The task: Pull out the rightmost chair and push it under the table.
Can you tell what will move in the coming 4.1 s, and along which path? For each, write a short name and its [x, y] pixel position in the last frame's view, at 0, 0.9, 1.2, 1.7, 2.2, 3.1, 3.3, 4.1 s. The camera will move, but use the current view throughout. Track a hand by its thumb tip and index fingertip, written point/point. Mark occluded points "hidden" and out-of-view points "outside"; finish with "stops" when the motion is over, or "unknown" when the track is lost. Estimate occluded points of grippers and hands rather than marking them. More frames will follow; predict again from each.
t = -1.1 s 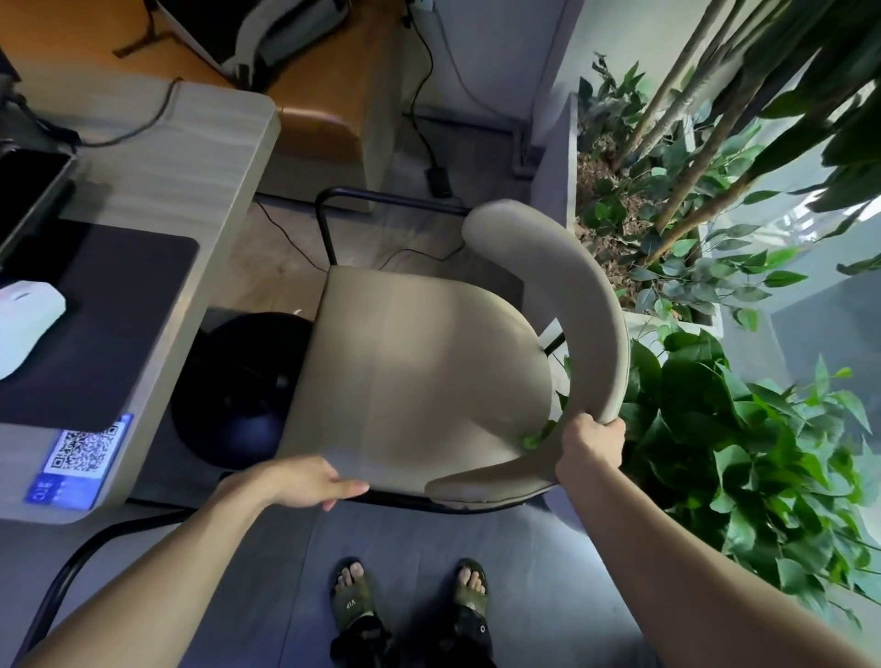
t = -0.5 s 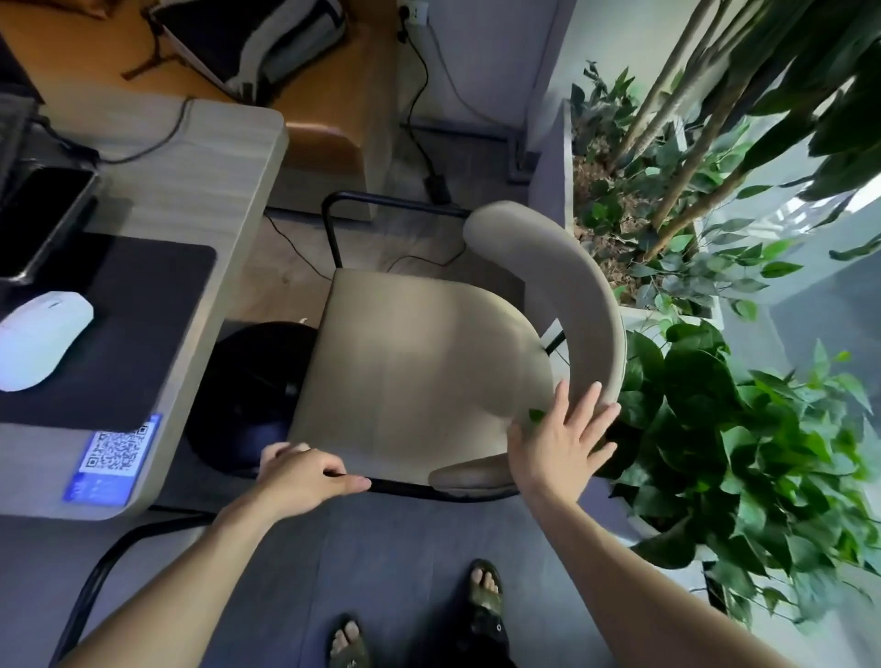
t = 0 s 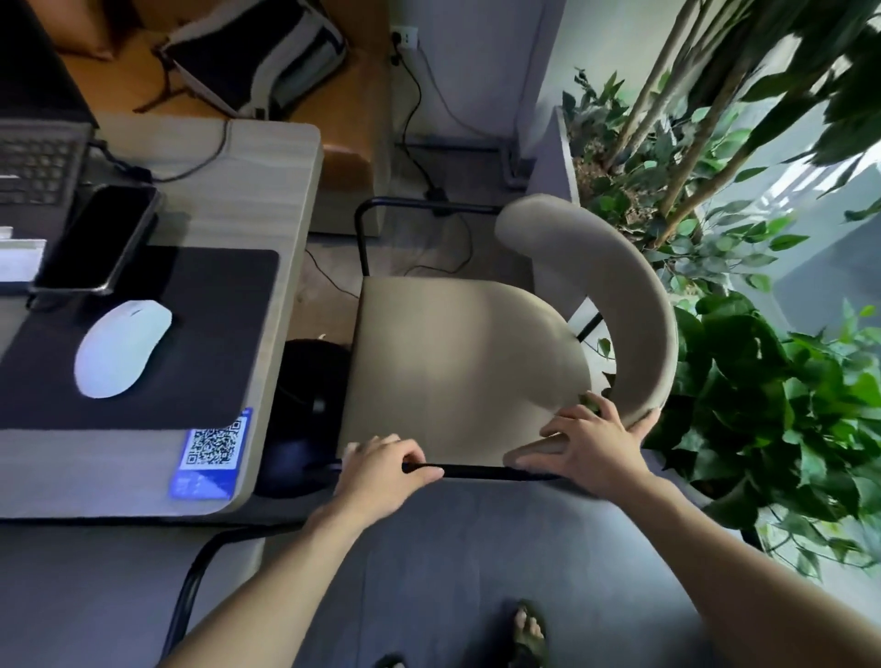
beige chair with black metal armrests: [485, 355] [483, 367] [471, 366] [460, 369] [462, 361] [469, 350] stops
left hand: [444, 462]/[420, 467] [430, 461]/[382, 474] [416, 456]/[371, 472] [406, 460]/[405, 440] [399, 451]/[388, 440] [414, 434]/[396, 423] [389, 416]/[378, 418] [348, 424]/[354, 426]
right hand: [510, 462]/[536, 433] [517, 464]/[547, 449] [503, 458]/[532, 442] [545, 387]/[620, 363] [556, 403]/[586, 411] [558, 384]/[591, 388] [553, 375]/[572, 401] [538, 396]/[544, 410]

